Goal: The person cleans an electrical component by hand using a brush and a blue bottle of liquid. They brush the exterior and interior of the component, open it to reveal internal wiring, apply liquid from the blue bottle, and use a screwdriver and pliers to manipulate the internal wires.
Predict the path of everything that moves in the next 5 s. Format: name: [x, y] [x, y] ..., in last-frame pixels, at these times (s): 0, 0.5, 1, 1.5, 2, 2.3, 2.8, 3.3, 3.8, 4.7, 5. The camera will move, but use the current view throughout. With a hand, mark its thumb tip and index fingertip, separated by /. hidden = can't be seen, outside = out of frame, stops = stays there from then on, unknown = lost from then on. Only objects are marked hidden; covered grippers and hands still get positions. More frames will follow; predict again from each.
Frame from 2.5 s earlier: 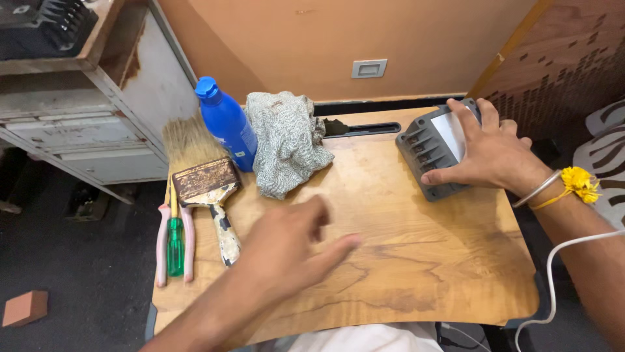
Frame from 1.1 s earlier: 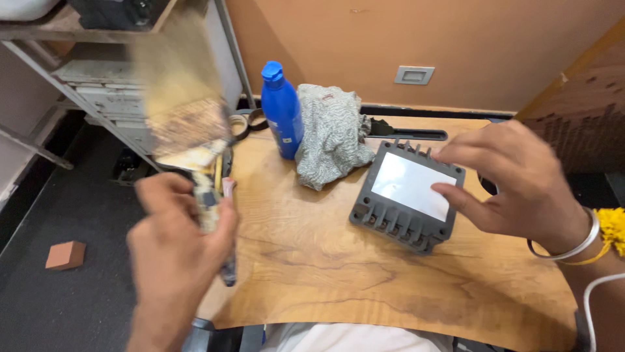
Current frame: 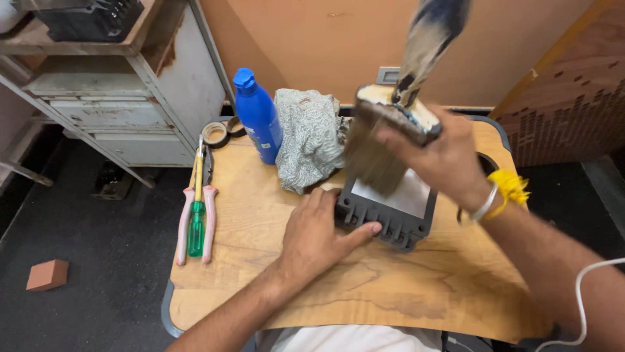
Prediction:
dark grey electrical component with white label: [389, 200] [390, 191] [391, 189] [401, 194] [402, 193] [403, 183] [406, 174] [408, 168] [404, 156] stops
wide worn paintbrush: [398, 112] [475, 118] [536, 134] [558, 144] [586, 164] [609, 167] [543, 127] outside [574, 118] outside [596, 150]
left hand: [379, 229]/[336, 190] [379, 227]/[340, 196] [377, 228]/[336, 195] [369, 245]/[441, 181] [380, 236]/[440, 169] [394, 214]/[438, 153] [399, 196]/[435, 144] [403, 186]/[438, 145] [405, 180]/[439, 142] [402, 181]/[429, 127] [399, 184]/[433, 127]
right hand: [384, 142]/[396, 111] [449, 134]/[464, 119] [499, 159]/[518, 141] [534, 151]/[552, 129] [556, 170]/[559, 160] [599, 180]/[593, 151] [511, 163]/[533, 114] [579, 134]/[596, 106] [590, 136]/[605, 106] [617, 153]/[608, 118] [589, 174]/[588, 138]

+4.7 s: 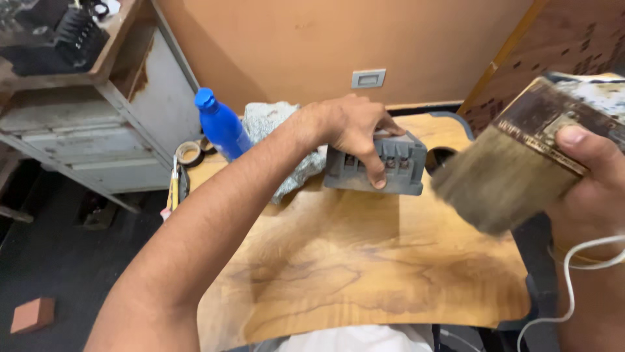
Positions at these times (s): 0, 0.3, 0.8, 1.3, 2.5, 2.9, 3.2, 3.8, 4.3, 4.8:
dark grey electrical component with white label: [377, 162] [376, 159] [377, 164] [380, 164] [390, 149] [384, 134] [369, 139] [372, 113] [360, 82] [358, 89]
wide worn paintbrush: [561, 122] [538, 140] [552, 120] [477, 190] [519, 139] [548, 73] [518, 112] [567, 135] [566, 96] [587, 79]
left hand: [370, 183]/[393, 129] [368, 185]/[397, 128] [375, 188]/[400, 131] [372, 188]/[398, 130] [381, 184]/[356, 143] [364, 167]/[346, 127] [356, 168]/[342, 128] [349, 149]/[346, 101] [346, 103]/[352, 72] [338, 119]/[350, 84]
right hand: [553, 141]/[544, 109] [533, 162]/[529, 129] [551, 147]/[546, 127] [487, 194]/[450, 176] [507, 155]/[487, 126] [517, 90]/[595, 69] [506, 126]/[516, 116] [541, 160]/[548, 140] [533, 131]/[573, 92] [562, 114]/[566, 98]

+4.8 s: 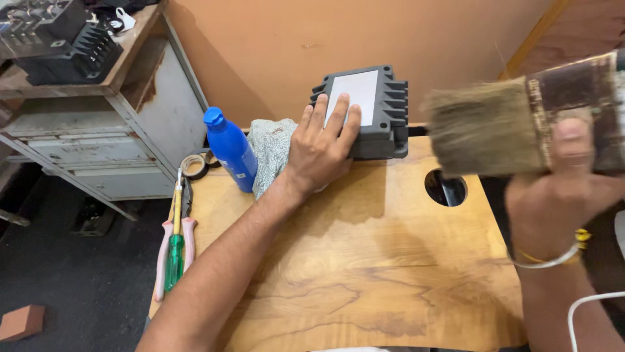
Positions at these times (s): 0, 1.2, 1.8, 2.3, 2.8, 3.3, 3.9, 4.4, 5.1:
dark grey electrical component with white label: [361, 112] [376, 124] [364, 140] [366, 149] [362, 146] [352, 137] [358, 139] [362, 139] [360, 146]
wide worn paintbrush: [576, 112] [543, 83] [424, 110] [424, 123] [467, 136] [450, 134] [456, 131] [383, 170] [385, 188]
left hand: [341, 140]/[354, 108] [372, 135]/[361, 119] [367, 151]/[349, 130] [363, 158]/[355, 139] [356, 155]/[349, 138] [344, 152]/[338, 137] [350, 154]/[344, 134] [346, 155]/[342, 135] [345, 160]/[336, 137]
right hand: [553, 144]/[557, 129] [514, 99]/[554, 72] [415, 134]/[441, 105] [419, 139]/[433, 109] [435, 155]/[455, 124] [446, 140]/[457, 110] [443, 137]/[452, 115] [380, 196]/[359, 145] [407, 222]/[358, 154]

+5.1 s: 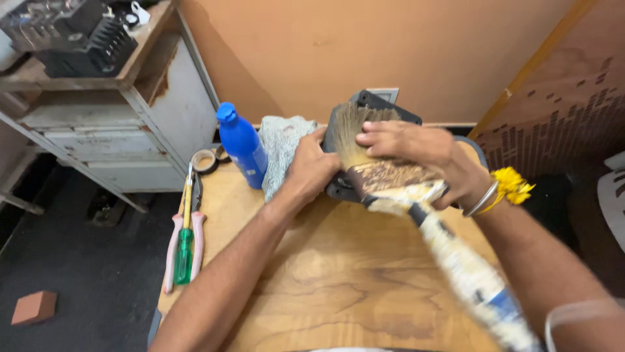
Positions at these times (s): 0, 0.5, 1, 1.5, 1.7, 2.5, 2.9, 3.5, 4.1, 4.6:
dark grey electrical component with white label: [371, 142] [363, 149] [361, 122] [367, 132] [360, 127] [351, 127] [349, 126] [358, 127] [354, 133] [371, 125]
wide worn paintbrush: [398, 186] [452, 153] [412, 210] [404, 204] [410, 181] [428, 160] [402, 173] [380, 207] [449, 161] [393, 271]
left hand: [355, 156]/[346, 132] [349, 158]/[350, 142] [331, 120]/[344, 125] [340, 125]/[348, 133] [334, 126]/[344, 128] [339, 124]/[330, 113] [338, 131]/[328, 124] [350, 140]/[335, 127] [340, 139]/[332, 127] [358, 141]/[343, 120]
right hand: [421, 220]/[370, 150] [454, 175]/[443, 150] [456, 224]/[388, 180] [413, 217]/[370, 181] [408, 199]/[392, 171] [433, 175]/[415, 152] [396, 181]/[384, 153] [394, 223]/[358, 184] [443, 164]/[434, 137] [403, 243]/[348, 232]

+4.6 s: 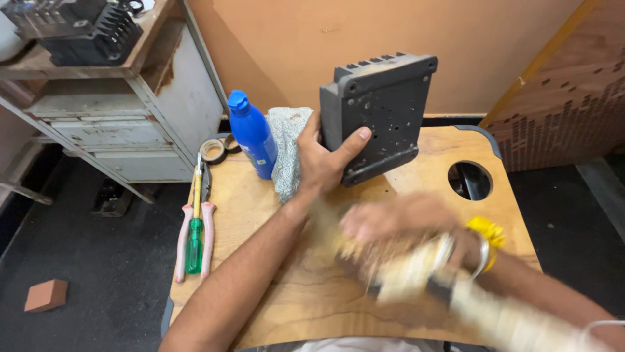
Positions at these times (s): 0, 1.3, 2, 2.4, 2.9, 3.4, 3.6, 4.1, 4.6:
dark grey electrical component with white label: [378, 117] [367, 135] [370, 147] [363, 119] [389, 115] [404, 126] [404, 142] [366, 112] [368, 95]
wide worn paintbrush: [400, 264] [450, 90] [449, 49] [519, 93] [474, 90] [461, 102] [453, 100] [608, 69] [548, 67]
left hand: [365, 133]/[349, 112] [358, 139]/[345, 116] [356, 133]/[348, 116] [336, 118]/[341, 114] [336, 100]/[332, 71] [357, 143]/[358, 73] [372, 152]/[353, 100] [364, 129]/[338, 107] [372, 115]/[345, 95]
right hand: [410, 236]/[355, 225] [418, 121]/[435, 94] [417, 102]/[416, 66] [490, 104]/[507, 88] [457, 105]/[449, 96] [462, 107]/[428, 93] [460, 112]/[422, 105] [542, 99]/[585, 80] [506, 91]/[512, 73]

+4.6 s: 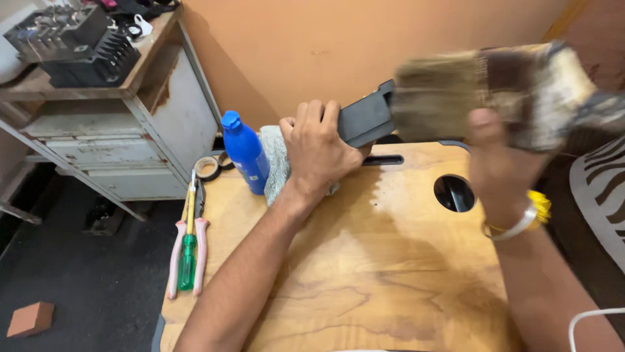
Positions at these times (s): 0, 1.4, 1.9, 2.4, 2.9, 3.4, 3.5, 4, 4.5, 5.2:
dark grey electrical component with white label: [361, 119] [347, 132] [355, 137] [344, 122] [351, 105] [349, 113] [341, 121] [342, 111] [337, 112] [349, 160]
wide worn paintbrush: [522, 98] [596, 57] [571, 42] [576, 54] [519, 64] [558, 72] [512, 90] [508, 95] [426, 244] [537, 125]
left hand: [365, 137]/[340, 119] [325, 152]/[328, 129] [339, 161]/[335, 126] [328, 147]/[330, 126] [332, 109]/[346, 111] [315, 105]/[345, 104] [311, 108]/[343, 107] [306, 105]/[339, 104] [300, 109]/[333, 111] [320, 148]/[343, 146]
right hand: [487, 118]/[491, 103] [561, 78]/[563, 48] [549, 75]/[555, 37] [530, 95]/[541, 77] [501, 78]/[544, 44] [516, 94]/[534, 67] [496, 100]/[516, 77] [461, 115]/[516, 97] [429, 241]/[401, 219] [527, 141]/[530, 105]

